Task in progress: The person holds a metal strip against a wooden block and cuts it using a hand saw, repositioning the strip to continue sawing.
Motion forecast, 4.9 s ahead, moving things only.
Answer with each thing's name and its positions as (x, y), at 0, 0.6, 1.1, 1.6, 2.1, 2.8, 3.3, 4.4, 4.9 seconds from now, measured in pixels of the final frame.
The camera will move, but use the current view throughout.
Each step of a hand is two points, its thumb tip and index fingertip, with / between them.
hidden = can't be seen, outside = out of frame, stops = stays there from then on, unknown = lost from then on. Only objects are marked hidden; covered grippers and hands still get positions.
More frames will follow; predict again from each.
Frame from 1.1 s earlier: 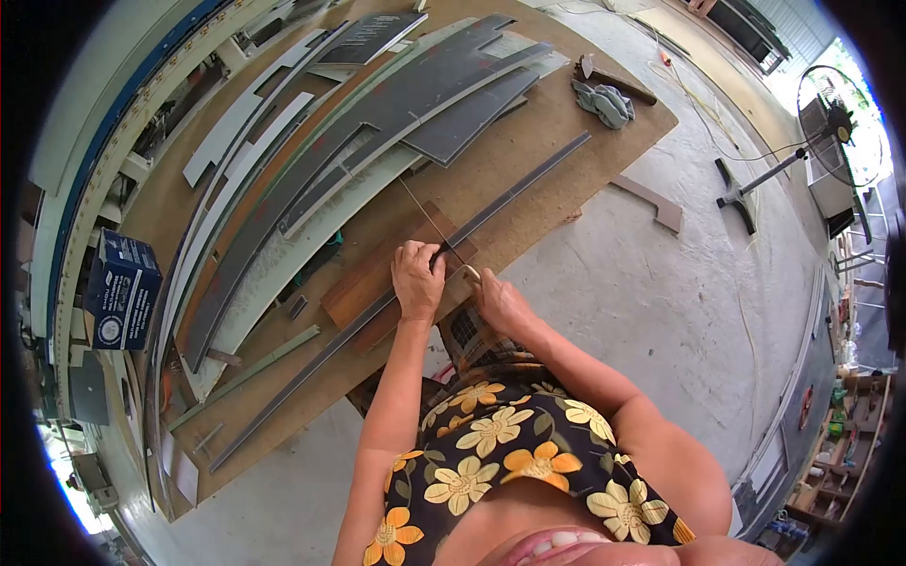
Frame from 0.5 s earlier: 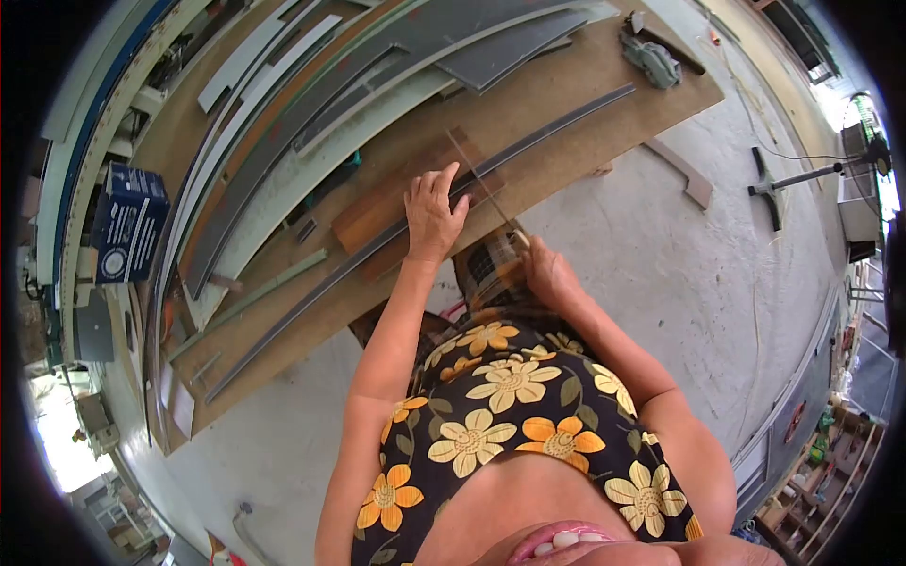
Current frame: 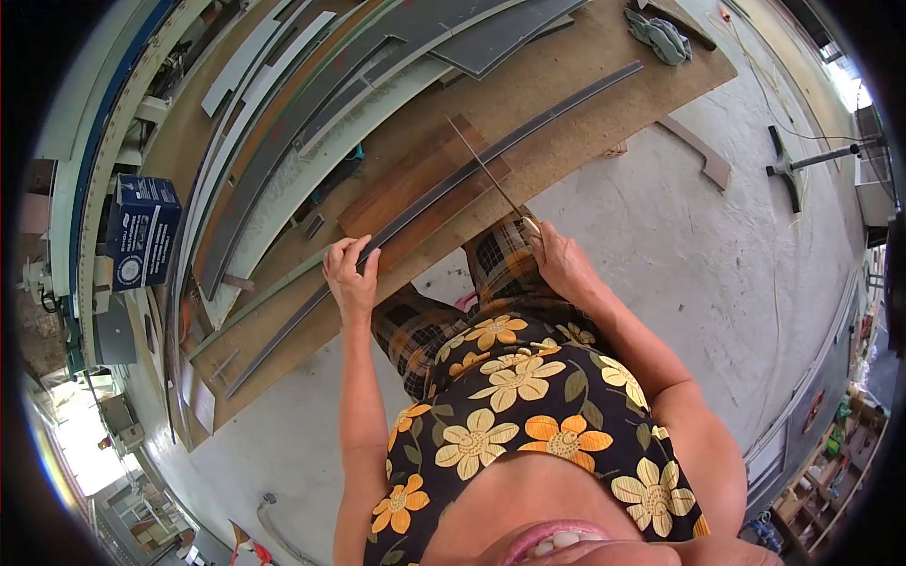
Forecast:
hand saw with pale handle: (497, 185) (499, 176) (510, 164) (504, 161) (504, 162) (485, 138) (485, 139) (483, 138) (521, 185)
left hand: (377, 251)/(368, 237) (381, 245)/(373, 232) (393, 239)/(383, 224) (476, 183)/(464, 159) (480, 169)/(477, 157) stops
right hand: (533, 239)/(542, 239) (537, 234)/(546, 232) (546, 222)/(556, 223) (542, 214)/(551, 216) (540, 213)/(550, 215) (523, 193)/(534, 194) (522, 191)/(534, 193) (521, 192)/(532, 192) (561, 246)/(569, 245)

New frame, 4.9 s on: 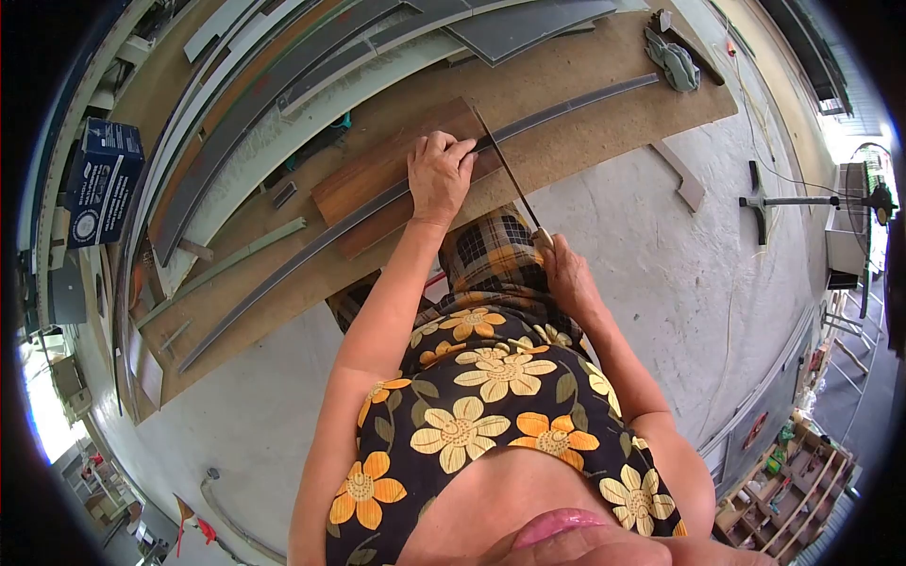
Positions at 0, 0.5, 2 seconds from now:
hand saw with pale handle: (512, 181) (524, 203) (502, 157)
right hand: (545, 250)/(551, 249) (554, 275)/(560, 272) (531, 215)/(539, 216)

